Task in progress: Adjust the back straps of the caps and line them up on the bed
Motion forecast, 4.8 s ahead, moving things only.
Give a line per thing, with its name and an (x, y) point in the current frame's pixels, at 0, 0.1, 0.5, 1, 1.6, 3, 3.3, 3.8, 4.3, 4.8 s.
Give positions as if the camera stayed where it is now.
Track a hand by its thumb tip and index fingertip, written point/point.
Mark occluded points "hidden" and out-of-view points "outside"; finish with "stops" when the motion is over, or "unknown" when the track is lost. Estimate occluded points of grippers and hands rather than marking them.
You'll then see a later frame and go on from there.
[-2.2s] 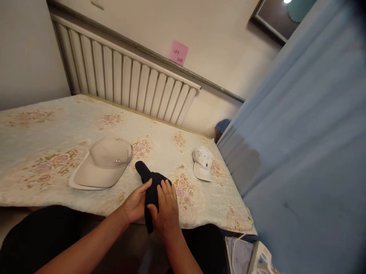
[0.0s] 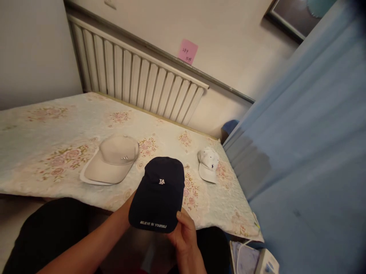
black baseball cap: (160, 193) (161, 194) (163, 192) (164, 192) (167, 189) (190, 154) stops
right hand: (176, 212)/(170, 198) (178, 213)/(172, 198) (180, 210)/(175, 199) (180, 210)/(178, 199) (182, 204)/(179, 193) (197, 165)/(195, 165) unknown

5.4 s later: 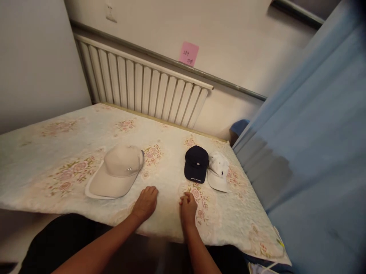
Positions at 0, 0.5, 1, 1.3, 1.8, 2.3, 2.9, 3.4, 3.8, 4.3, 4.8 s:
beige baseball cap: (118, 171) (118, 171) (118, 171) (118, 171) (121, 170) (121, 171) (129, 171) (151, 178) (165, 186) (165, 196) (167, 200)
left hand: (154, 197)/(158, 197) (142, 200)/(146, 197) (108, 184)/(98, 179) (113, 184)/(103, 178) (114, 181)/(103, 174) (111, 177)/(98, 169) (122, 173)/(121, 171) (141, 183)/(139, 182) (155, 194)/(153, 194) (166, 218)/(171, 209) (171, 231)/(179, 219)
right hand: (186, 196)/(184, 194) (180, 202)/(177, 199) (180, 203)/(177, 199) (180, 203)/(177, 199) (180, 203)/(177, 199) (180, 203)/(177, 198) (180, 203)/(177, 199) (179, 205)/(176, 201) (176, 212)/(173, 209) (176, 213)/(174, 214) (189, 213)/(189, 211)

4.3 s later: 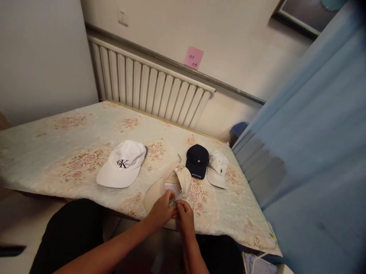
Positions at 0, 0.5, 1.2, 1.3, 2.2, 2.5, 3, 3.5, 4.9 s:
beige baseball cap: (169, 186) (171, 190) (172, 197) (172, 197) (177, 205) (175, 205) (168, 204) (167, 206) (164, 209)
left hand: (169, 205)/(174, 198) (173, 218)/(180, 208) (175, 232)/(181, 213) (176, 234)/(181, 214) (172, 186)/(172, 186) (166, 184)/(166, 186) (153, 190)/(151, 194) (164, 196)/(164, 195) (174, 186)/(172, 181)
right hand: (178, 202)/(176, 203) (190, 202)/(190, 201) (194, 194)/(193, 182) (196, 195)/(194, 183) (199, 199)/(196, 193) (202, 196)/(198, 193) (194, 182)/(190, 177) (188, 185)/(184, 180) (176, 190)/(173, 188)

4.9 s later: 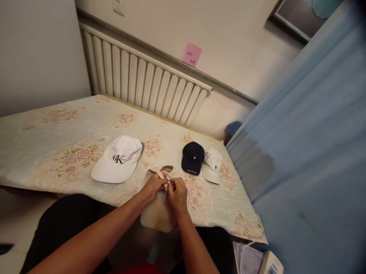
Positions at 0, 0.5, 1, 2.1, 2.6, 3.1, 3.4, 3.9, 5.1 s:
left hand: (170, 181)/(169, 176) (171, 183)/(169, 180) (171, 186)/(171, 181) (169, 179)/(168, 174) (168, 178)/(167, 175) (173, 187)/(170, 183) (171, 184)/(169, 182) (169, 179)/(167, 177) (172, 185)/(170, 186)
right hand: (172, 184)/(169, 183) (172, 183)/(169, 179) (172, 182)/(170, 179) (176, 188)/(177, 183) (176, 187)/(178, 182) (175, 187)/(178, 182) (175, 187)/(178, 182) (175, 188)/(177, 183) (172, 188)/(174, 184)

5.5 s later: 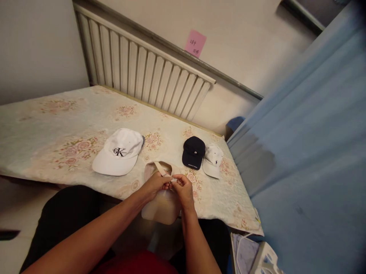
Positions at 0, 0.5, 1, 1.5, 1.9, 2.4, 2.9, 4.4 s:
left hand: (175, 179)/(171, 179) (175, 184)/(172, 175) (172, 183)/(173, 177) (171, 180)/(171, 174) (172, 180)/(171, 174) (173, 181)/(171, 175) (170, 176)/(168, 171) (174, 183)/(173, 178)
right hand: (172, 182)/(173, 177) (174, 182)/(173, 178) (177, 180)/(176, 175) (178, 181)/(178, 177) (179, 183)/(178, 180) (180, 184)/(179, 181) (179, 180)/(177, 180) (175, 180)/(176, 178)

